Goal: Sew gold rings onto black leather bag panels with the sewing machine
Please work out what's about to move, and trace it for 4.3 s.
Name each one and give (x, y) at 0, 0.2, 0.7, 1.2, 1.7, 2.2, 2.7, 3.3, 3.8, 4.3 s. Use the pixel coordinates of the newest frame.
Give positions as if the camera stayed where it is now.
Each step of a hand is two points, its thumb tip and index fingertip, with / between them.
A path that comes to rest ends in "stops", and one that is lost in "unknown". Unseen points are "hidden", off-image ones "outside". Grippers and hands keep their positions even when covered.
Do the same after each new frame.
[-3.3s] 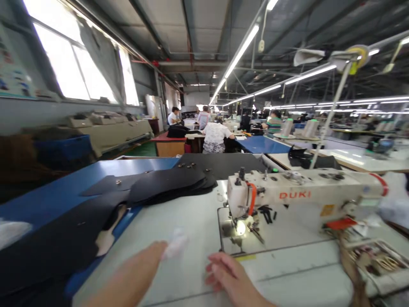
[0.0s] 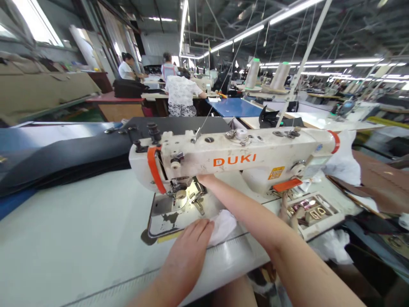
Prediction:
white wrapper of gold rings: (221, 227) (221, 224) (222, 225) (223, 222) (232, 195) (236, 197) (237, 200) (239, 203) (232, 218) (226, 223)
left hand: (196, 241)/(213, 226) (196, 242)/(213, 226) (197, 240)/(215, 226) (198, 235)/(216, 221) (237, 215)/(235, 192) (234, 216)/(230, 201) (230, 221)/(232, 220) (222, 222)/(229, 226) (217, 255)/(223, 263) (200, 254)/(211, 242)

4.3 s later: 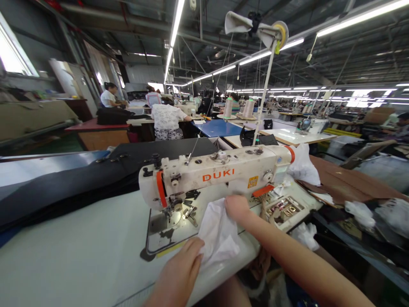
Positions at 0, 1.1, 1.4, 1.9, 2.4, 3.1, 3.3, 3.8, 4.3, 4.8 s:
white wrapper of gold rings: (218, 232) (211, 235) (209, 233) (209, 229) stops
left hand: (197, 261)/(206, 249) (191, 236)/(183, 248) (193, 241)/(192, 242) (182, 234)/(188, 234) (182, 227)/(185, 229) (191, 239)/(190, 222) (196, 237)/(195, 216) (196, 229)/(191, 222) (188, 229)/(189, 235) (180, 226)/(182, 235)
right hand: (225, 204)/(229, 206) (219, 209)/(218, 208) (212, 209)/(215, 212) (217, 198)/(218, 203) (219, 194)/(217, 198) (213, 195)/(218, 198) (212, 192)/(216, 196) (215, 215)/(216, 201) (226, 216)/(220, 213) (225, 204)/(220, 205)

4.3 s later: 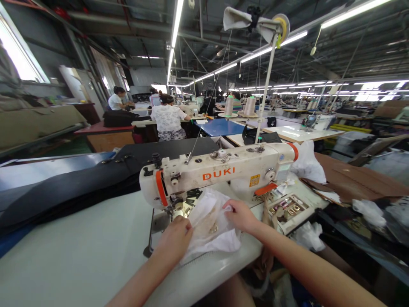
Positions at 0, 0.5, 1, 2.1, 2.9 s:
right hand: (228, 215)/(222, 212) (226, 203)/(221, 204) (225, 195)/(216, 193) (226, 192)/(211, 190) (235, 187)/(226, 186)

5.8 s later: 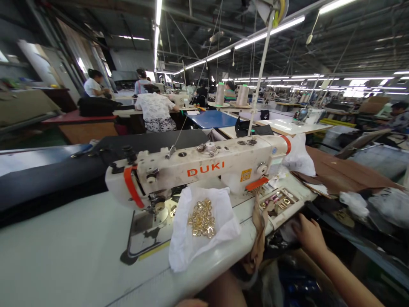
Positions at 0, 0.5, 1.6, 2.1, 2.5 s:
white wrapper of gold rings: (203, 222) (203, 222) (207, 198) (208, 196) (206, 192)
right hand: (294, 223)/(292, 219) (297, 223)/(294, 221) (223, 183)/(218, 182) (224, 205)/(218, 194) (221, 194)/(213, 185)

